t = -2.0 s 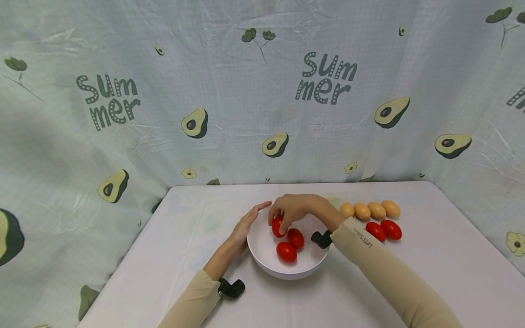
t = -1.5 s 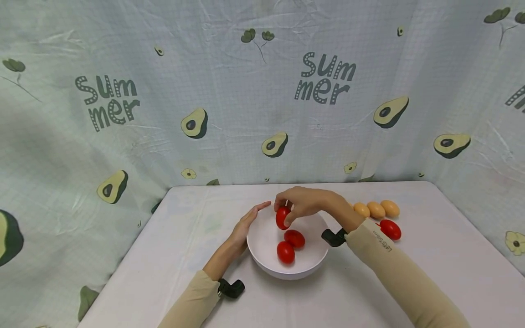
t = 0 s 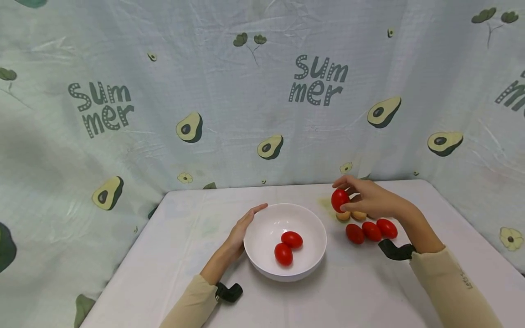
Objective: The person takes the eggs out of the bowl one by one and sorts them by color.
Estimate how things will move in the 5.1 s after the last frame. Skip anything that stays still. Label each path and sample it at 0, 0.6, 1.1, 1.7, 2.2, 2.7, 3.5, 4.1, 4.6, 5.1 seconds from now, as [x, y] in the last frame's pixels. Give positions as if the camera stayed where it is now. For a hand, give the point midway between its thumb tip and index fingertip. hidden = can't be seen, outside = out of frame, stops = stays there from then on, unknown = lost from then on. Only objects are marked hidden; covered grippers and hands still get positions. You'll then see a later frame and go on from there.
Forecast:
red egg: [340, 200] [374, 204] [399, 210] [404, 222] stops
right hand: [334, 199] [366, 204] [390, 208] [399, 219] [398, 222] [398, 221] [396, 220] [396, 216] [394, 210] [373, 203]

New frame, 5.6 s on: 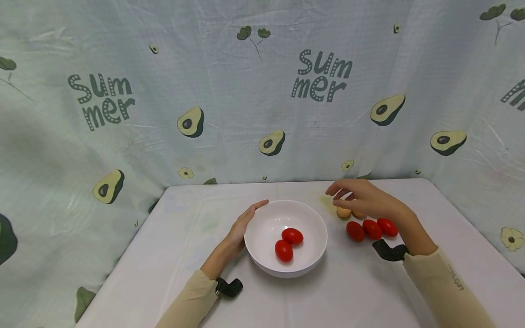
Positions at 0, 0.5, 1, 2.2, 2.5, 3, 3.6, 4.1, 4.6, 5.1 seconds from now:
red egg: [292, 236] [292, 236] [292, 236] [286, 233] [286, 233] [286, 226] [301, 211] [336, 204] [371, 200] [400, 198]
right hand: [326, 201] [284, 212] [281, 226] [277, 236] [278, 235] [278, 228] [293, 213] [328, 206] [364, 200] [393, 198]

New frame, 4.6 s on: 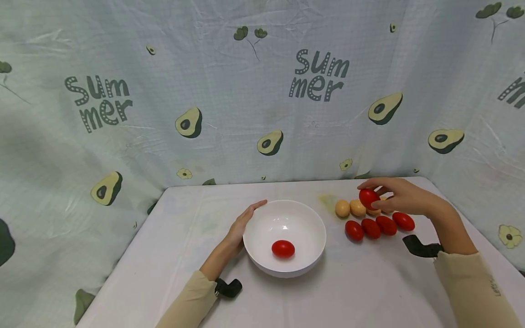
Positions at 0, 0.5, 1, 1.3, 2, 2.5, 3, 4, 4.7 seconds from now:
red egg: [369, 199] [398, 197] [411, 203] [418, 208] [417, 216] stops
right hand: [362, 199] [391, 197] [405, 200] [412, 205] [412, 212] [412, 213] [412, 211] [382, 189] [330, 201]

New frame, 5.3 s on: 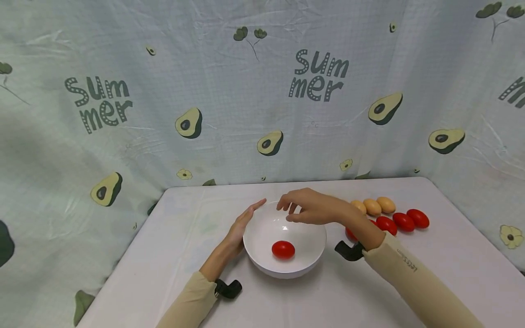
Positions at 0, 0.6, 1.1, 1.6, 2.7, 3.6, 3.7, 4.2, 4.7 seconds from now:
red egg: [283, 250] [283, 250] [282, 251] [278, 242] [282, 227] [316, 208] [324, 206] [365, 197] [403, 197]
right hand: [279, 216] [269, 241] [268, 247] [268, 242] [272, 231] [308, 214] [316, 211] [355, 202] [395, 196]

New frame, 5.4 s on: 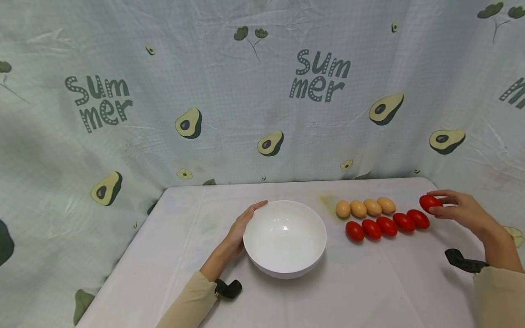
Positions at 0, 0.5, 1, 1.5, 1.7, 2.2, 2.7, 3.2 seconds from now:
red egg: [431, 204] [431, 213] stops
right hand: [426, 201] [427, 209] [425, 212] [424, 212] [424, 211] [423, 209] [426, 210] [424, 197]

